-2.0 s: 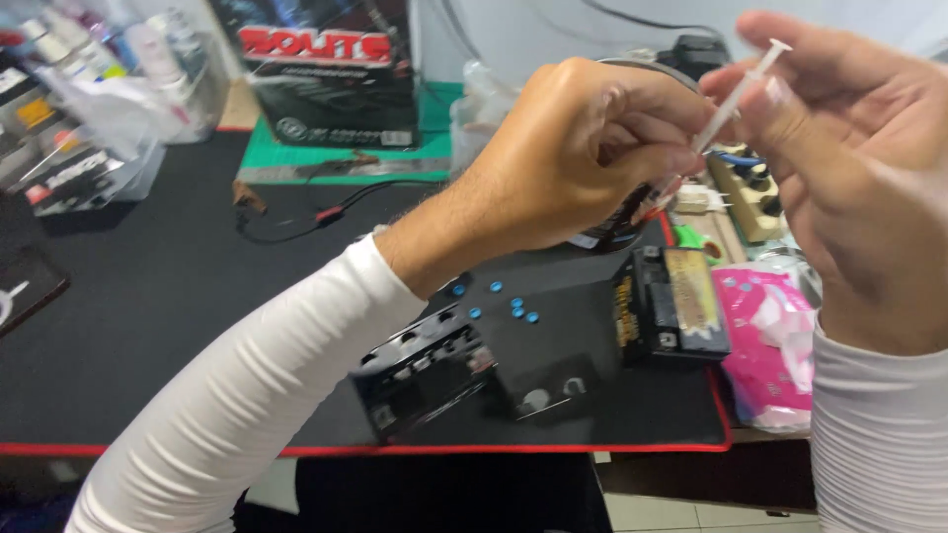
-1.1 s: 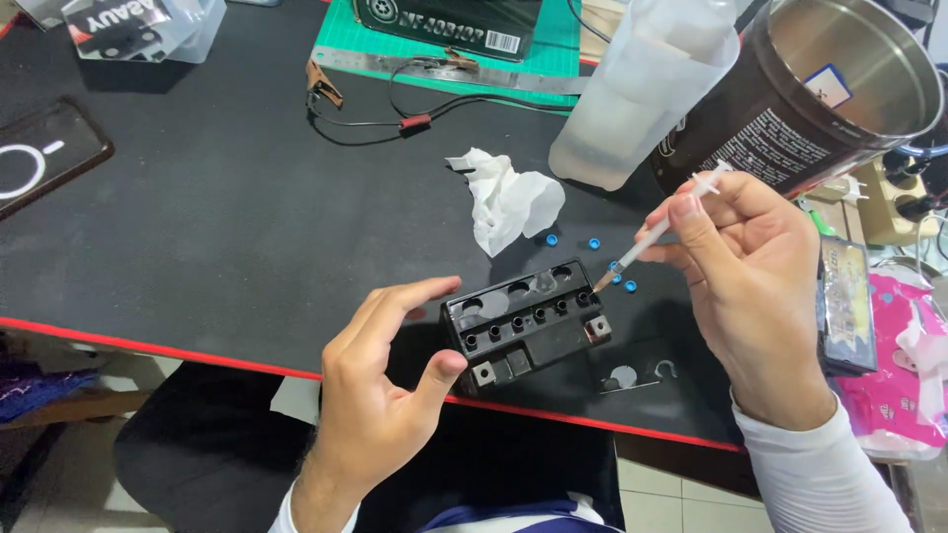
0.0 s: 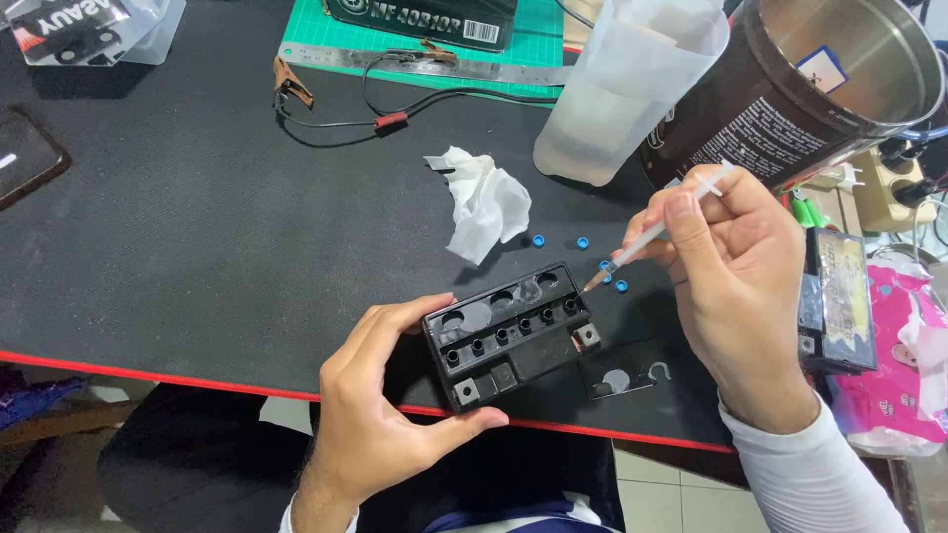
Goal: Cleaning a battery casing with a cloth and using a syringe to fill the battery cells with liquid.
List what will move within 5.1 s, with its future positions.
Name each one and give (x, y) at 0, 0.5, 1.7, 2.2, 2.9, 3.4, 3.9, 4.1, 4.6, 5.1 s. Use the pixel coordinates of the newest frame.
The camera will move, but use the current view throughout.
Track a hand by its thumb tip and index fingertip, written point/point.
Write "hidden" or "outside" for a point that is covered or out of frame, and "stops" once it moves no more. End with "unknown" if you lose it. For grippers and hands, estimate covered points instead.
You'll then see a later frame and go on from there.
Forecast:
small clear plastic syringe: (656, 230) (661, 232) (659, 233) (661, 235) (676, 235) (670, 235) (675, 233) (666, 234) stops
left hand: (511, 414)/(448, 303) (512, 414)/(448, 303) (501, 444)/(440, 288) (613, 284)/(608, 268) (616, 284)/(606, 277) (556, 280)/(555, 226) (524, 448)/(466, 279) (524, 439)/(469, 280) stops
right hand: (675, 194)/(678, 203) (676, 203)/(693, 210) (666, 206)/(682, 207) (665, 207)/(686, 209) (636, 241)/(640, 243) (649, 223)/(657, 236) (668, 218)/(673, 225) (656, 219)/(664, 230) (648, 224)/(658, 234) (646, 220)/(651, 235)

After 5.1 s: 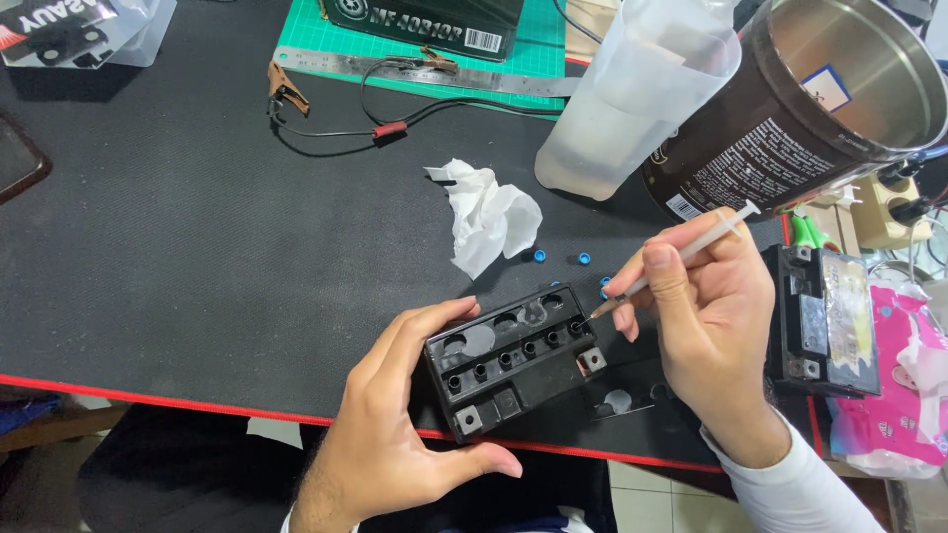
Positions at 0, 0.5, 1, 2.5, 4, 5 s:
small clear plastic syringe: (673, 261) (671, 265) (667, 265) (717, 258) (680, 310) (699, 294)
left hand: (524, 470)/(471, 309) (525, 470)/(472, 310) (526, 471)/(472, 310) (524, 472)/(472, 305) (523, 469)/(472, 310) (513, 442)/(472, 311)
right hand: (654, 243)/(659, 258) (651, 246)/(657, 259) (648, 248)/(654, 262) (683, 253)/(720, 262) (632, 313)/(657, 301) (676, 284)/(711, 306)

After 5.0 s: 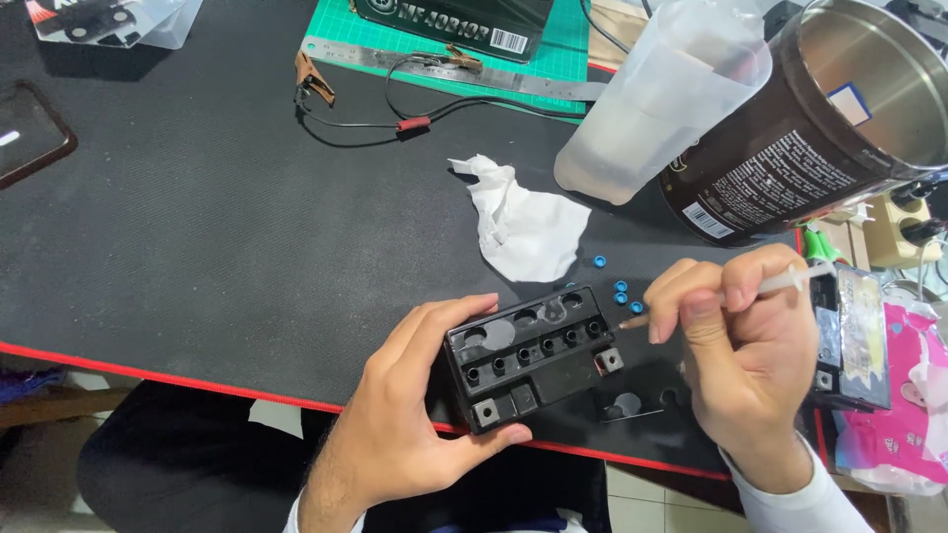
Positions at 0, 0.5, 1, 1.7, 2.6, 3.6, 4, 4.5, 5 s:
small clear plastic syringe: (723, 296) (738, 331) (715, 347) (722, 351) (733, 278) (727, 262) (698, 274) (694, 270) (690, 266)
crumpled white tissue: (523, 222) (523, 222) (523, 222) (523, 222) (548, 215) (613, 266) (616, 263) (632, 275) (643, 283)
left hand: (529, 435)/(494, 304) (536, 426)/(496, 368) (586, 385)/(585, 372) (597, 377)/(591, 367) (533, 208)/(508, 199) (593, 227)/(591, 230) (589, 213)/(574, 233) (597, 226)/(583, 249) (614, 218)/(578, 271)
right hand: (700, 286)/(735, 309) (739, 324)/(776, 340) (710, 341)/(731, 357) (707, 347)/(732, 363) (726, 280)/(766, 284) (685, 254)/(738, 279) (652, 254)/(671, 252) (665, 246)/(651, 261) (680, 304)/(656, 246)

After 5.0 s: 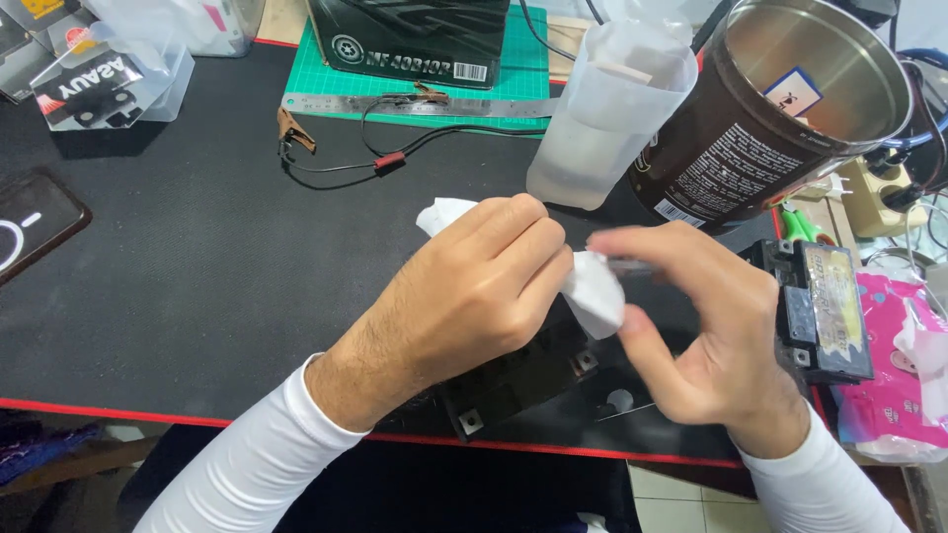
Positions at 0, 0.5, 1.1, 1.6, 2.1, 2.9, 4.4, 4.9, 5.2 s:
small clear plastic syringe: (630, 266) hidden hidden hidden hidden hidden (647, 272) (658, 364) (628, 386)
crumpled white tissue: (587, 287) (583, 287) (596, 274) (600, 277) (595, 286) (589, 284) (494, 253) (387, 256) (387, 256)
left hand: (552, 232)/(529, 282) (571, 246)/(550, 282) (586, 284)/(574, 286) (581, 284)/(579, 280) (576, 281)/(570, 270) (608, 307)/(578, 295) (498, 254)/(512, 220) (690, 505)/(713, 494) outside/(707, 488)
right hand: (624, 302)/(600, 252) (618, 265)/(602, 273) (641, 281)/(614, 281) (655, 280)/(619, 283) (643, 281)/(618, 287) (599, 308)/(607, 299) (638, 265)/(645, 262) (623, 328)/(640, 318) (620, 318)/(581, 326)

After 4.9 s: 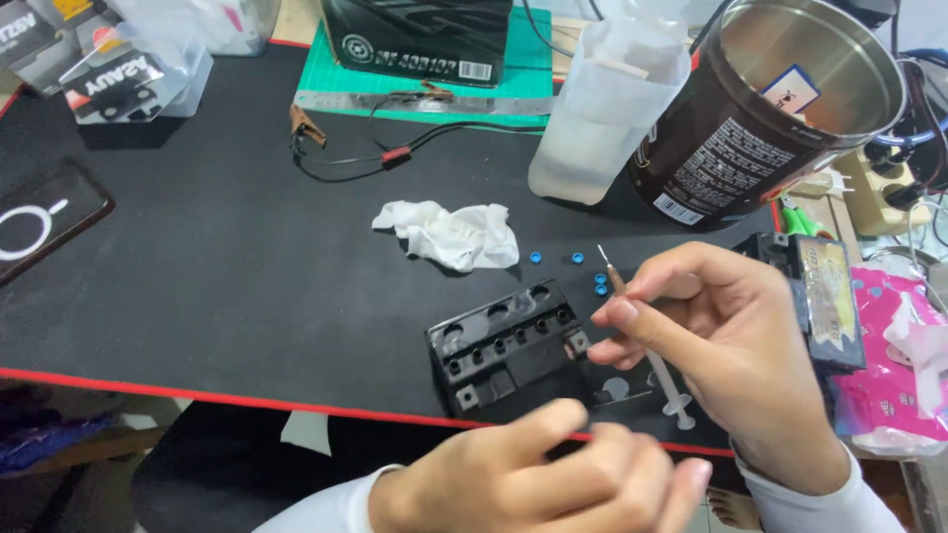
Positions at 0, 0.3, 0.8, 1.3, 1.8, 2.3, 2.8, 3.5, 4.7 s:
small clear plastic syringe: (649, 346) (619, 367) (596, 249) (585, 259) (580, 270) (584, 265) (581, 270) (574, 263) (628, 241)
left hand: (673, 474)/(693, 462) (667, 491)/(682, 448) (598, 259)/(594, 261) (587, 261)/(586, 261) (579, 274)/(580, 272) (584, 270)/(583, 263) (587, 272)/(586, 265) (577, 259)/(581, 255) (685, 198)/(670, 203)
right hand: (615, 312)/(632, 303) (612, 301)/(575, 310) (558, 297)/(582, 308) (550, 299)/(578, 312) (543, 306)/(547, 303) (555, 296)/(574, 316) (549, 301)/(559, 304) (548, 301)/(557, 306) (566, 305)/(566, 311)

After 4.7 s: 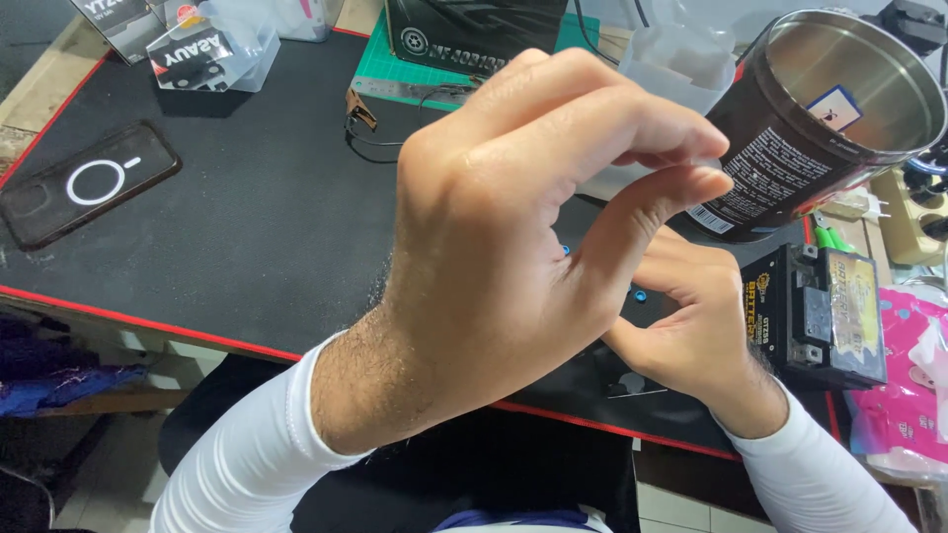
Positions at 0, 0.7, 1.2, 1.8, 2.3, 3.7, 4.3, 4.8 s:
small clear plastic syringe: (659, 215) (650, 219) (641, 224) (617, 248) (612, 246) (673, 204) outside outside
left hand: (717, 153)/(704, 156) (696, 182)/(686, 173) (676, 188)/(672, 191) (683, 194)/(675, 202) (683, 189)/(670, 193) (623, 223)/(629, 165) (943, 224)/(923, 218) outside
right hand: (592, 285)/(591, 290) (611, 289)/(598, 281) (611, 293)/(591, 288) (621, 294)/(599, 287) (614, 292)/(594, 283) (589, 269)/(605, 276) (831, 218)/(867, 229) outside

